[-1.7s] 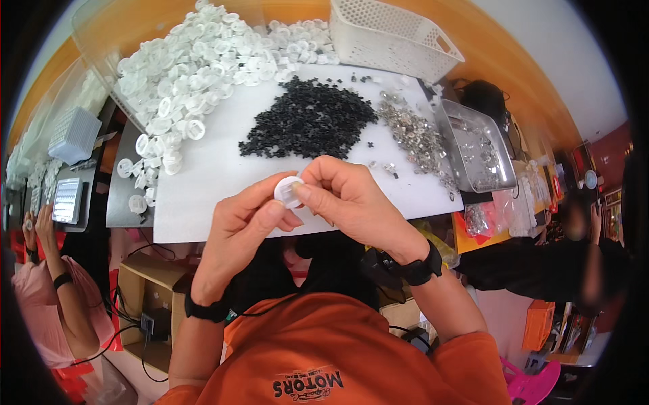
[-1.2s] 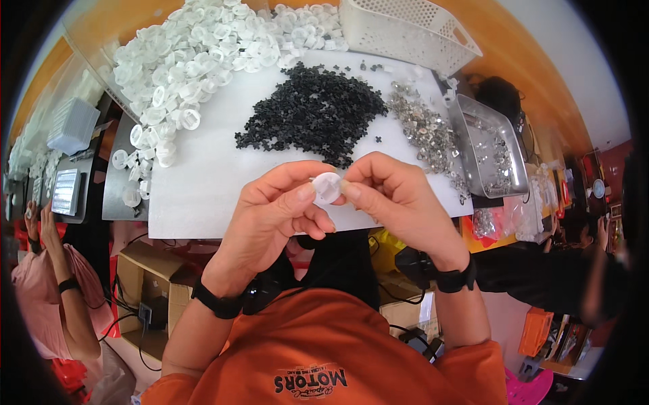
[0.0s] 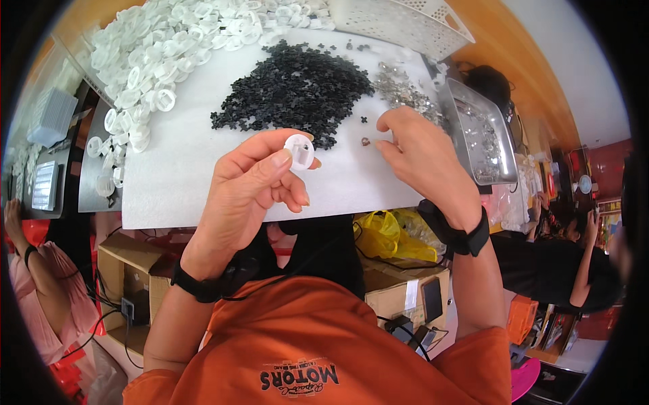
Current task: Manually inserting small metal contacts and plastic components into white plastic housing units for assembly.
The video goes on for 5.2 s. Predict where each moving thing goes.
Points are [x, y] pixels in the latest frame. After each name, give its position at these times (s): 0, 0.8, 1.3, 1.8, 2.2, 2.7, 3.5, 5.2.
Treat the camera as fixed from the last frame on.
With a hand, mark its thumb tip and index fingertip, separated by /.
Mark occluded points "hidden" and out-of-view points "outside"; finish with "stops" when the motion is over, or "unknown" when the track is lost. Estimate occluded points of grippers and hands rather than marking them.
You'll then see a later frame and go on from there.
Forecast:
round white plastic housing: [298, 152] [295, 154] [293, 157] [291, 159] [290, 157] [292, 158] [288, 153] [279, 153]
small metal contact: [365, 142] [307, 151] [292, 160] [290, 159] [289, 157] [291, 158] [287, 154] [279, 154]
right hand: [387, 143]/[388, 134] [323, 155]/[323, 154] [309, 168]/[307, 166] [311, 165]/[309, 161] [315, 173]/[304, 160] [321, 173]/[300, 157] [304, 168]/[300, 158] [397, 123]/[392, 111]

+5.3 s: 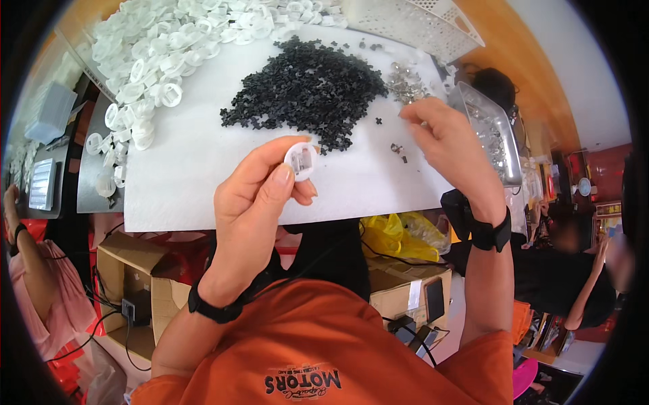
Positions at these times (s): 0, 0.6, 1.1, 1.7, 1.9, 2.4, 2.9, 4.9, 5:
round white plastic housing: [300, 161] [296, 157] [289, 157] [290, 159] [292, 161] [292, 164] [294, 166] [291, 175] [292, 176]
small metal contact: [299, 162] [294, 158] [287, 157] [289, 160] [290, 161] [290, 165] [292, 167] [289, 179] [290, 181]
small black cross-shaped plastic piece: [378, 120] [378, 120] [375, 128] [371, 136] [371, 137] [357, 143] hidden [322, 169] [319, 169]
left hand: [285, 167]/[300, 139] [277, 157]/[297, 141] [265, 146]/[298, 139] [268, 151]/[299, 142] [267, 150]/[298, 144] [269, 151]/[304, 148] [269, 151]/[303, 150] [266, 144]/[300, 172] [268, 144]/[301, 175]
right hand: [415, 126]/[409, 112] [391, 124]/[391, 120] [386, 129]/[391, 131] [384, 142]/[389, 136] [384, 141]/[387, 136] [371, 134]/[368, 147] [368, 151]/[376, 154] [344, 155]/[340, 161] [342, 154]/[337, 160]

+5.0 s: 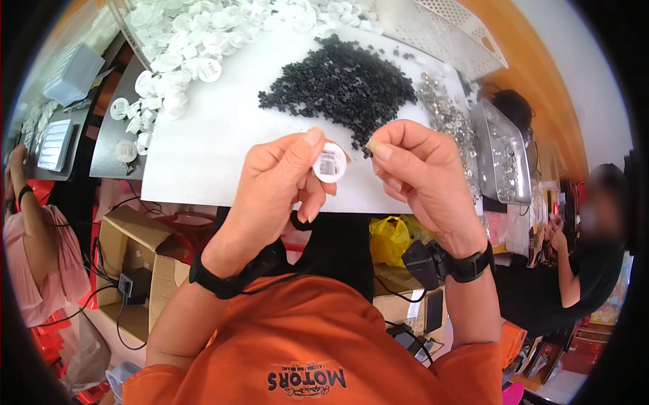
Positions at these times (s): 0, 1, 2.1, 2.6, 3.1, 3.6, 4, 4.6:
round white plastic housing: [329, 162] [325, 162] [330, 163] [327, 162] [325, 160] [325, 170] [330, 175] [344, 174]
small black cross-shaped plastic piece: [368, 153] [371, 159] [360, 157] [328, 148] hidden hidden hidden [340, 169]
left hand: [311, 127]/[336, 163] [308, 124]/[331, 168] [311, 126]/[333, 171] [304, 125]/[330, 169] [302, 117]/[334, 168] [302, 128]/[332, 172] [307, 135]/[337, 172] [333, 158]/[355, 161]
right hand: [380, 147]/[373, 152] [382, 157]/[380, 161] [369, 143]/[370, 160] [337, 143]/[345, 155] [332, 146]/[341, 142] [322, 149]/[329, 147] [329, 152]/[330, 145] [358, 174]/[365, 192]

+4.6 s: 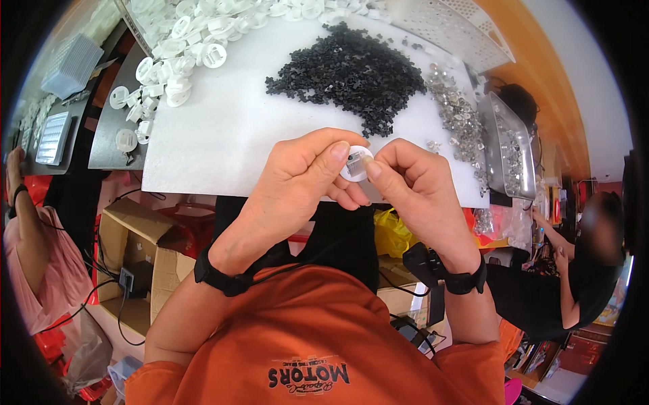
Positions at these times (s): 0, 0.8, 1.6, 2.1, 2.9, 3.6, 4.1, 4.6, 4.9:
left hand: [345, 146]/[367, 150] [342, 160]/[363, 155] [345, 164]/[367, 158] [356, 158]/[370, 162] [341, 166]/[368, 161] [349, 166]/[364, 165] [340, 168]/[366, 161] [348, 162]/[364, 165] [349, 164]/[367, 162]
right hand: [370, 163]/[377, 182] [368, 170]/[376, 183] [366, 173]/[373, 186] [366, 170]/[372, 185] [367, 176]/[369, 187] [363, 179]/[367, 190] [368, 174]/[366, 185] [362, 173]/[363, 185] [361, 172]/[365, 184]

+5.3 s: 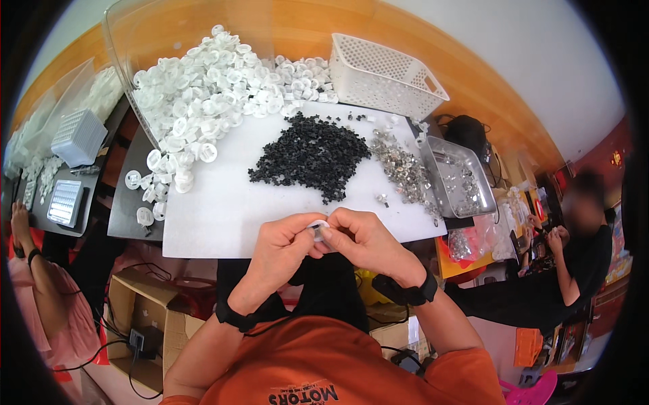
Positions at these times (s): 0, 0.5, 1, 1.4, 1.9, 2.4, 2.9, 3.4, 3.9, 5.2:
round white plastic housing: [318, 230] [323, 232] [392, 60] hidden hidden hidden hidden hidden hidden hidden
round white plastic housing: hidden hidden hidden hidden [268, 108] [264, 121] [290, 150] [300, 195] [308, 208] [311, 219]
left hand: [313, 229]/[331, 224] [319, 227]/[332, 227] [326, 233]/[329, 211] [325, 233]/[334, 221] [334, 238]/[340, 226] [334, 237]/[340, 228] [314, 215]/[327, 208] [291, 197]/[311, 193] [295, 207]/[313, 198] [300, 213]/[318, 212]
right hand: [325, 231]/[334, 239] [328, 234]/[335, 242] [399, 80]/[401, 89] [308, 110]/[308, 104] [281, 107]/[271, 100] [268, 121]/[265, 117] [300, 151]/[305, 145] [321, 222]/[308, 197] [325, 212]/[323, 212] [376, 195]/[370, 193]

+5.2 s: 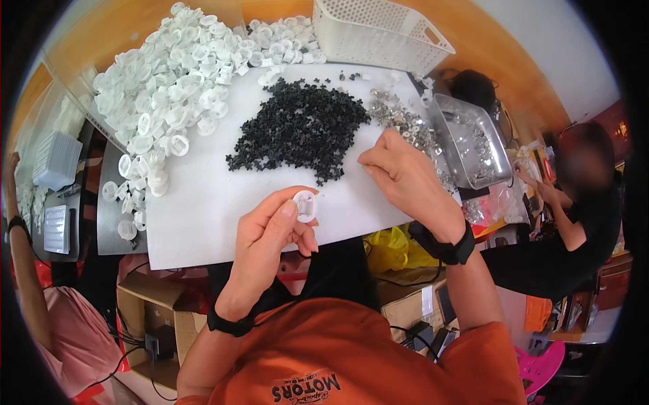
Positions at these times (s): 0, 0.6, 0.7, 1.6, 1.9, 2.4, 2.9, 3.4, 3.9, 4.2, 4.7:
small metal contact: hidden [364, 159] [365, 160] [306, 207] [305, 206] [304, 207] [306, 205] [306, 206] [305, 206] [305, 207] [296, 201]
left hand: [289, 202]/[312, 195] [286, 200]/[311, 191] [288, 199]/[313, 190] [282, 197]/[312, 193] [285, 195]/[313, 194] [287, 197]/[314, 195] [294, 205]/[312, 189] [301, 210]/[314, 192] [304, 211]/[313, 192] [294, 208]/[313, 192] [278, 199]/[305, 186]
right hand: [380, 167]/[372, 165] [372, 162]/[379, 164] [373, 164]/[379, 164] [319, 210]/[321, 217] [318, 209]/[317, 211] [323, 218]/[318, 213] [314, 214]/[317, 218] [317, 213]/[316, 218] [312, 213]/[314, 221] [312, 212]/[313, 219] [351, 179]/[349, 174]

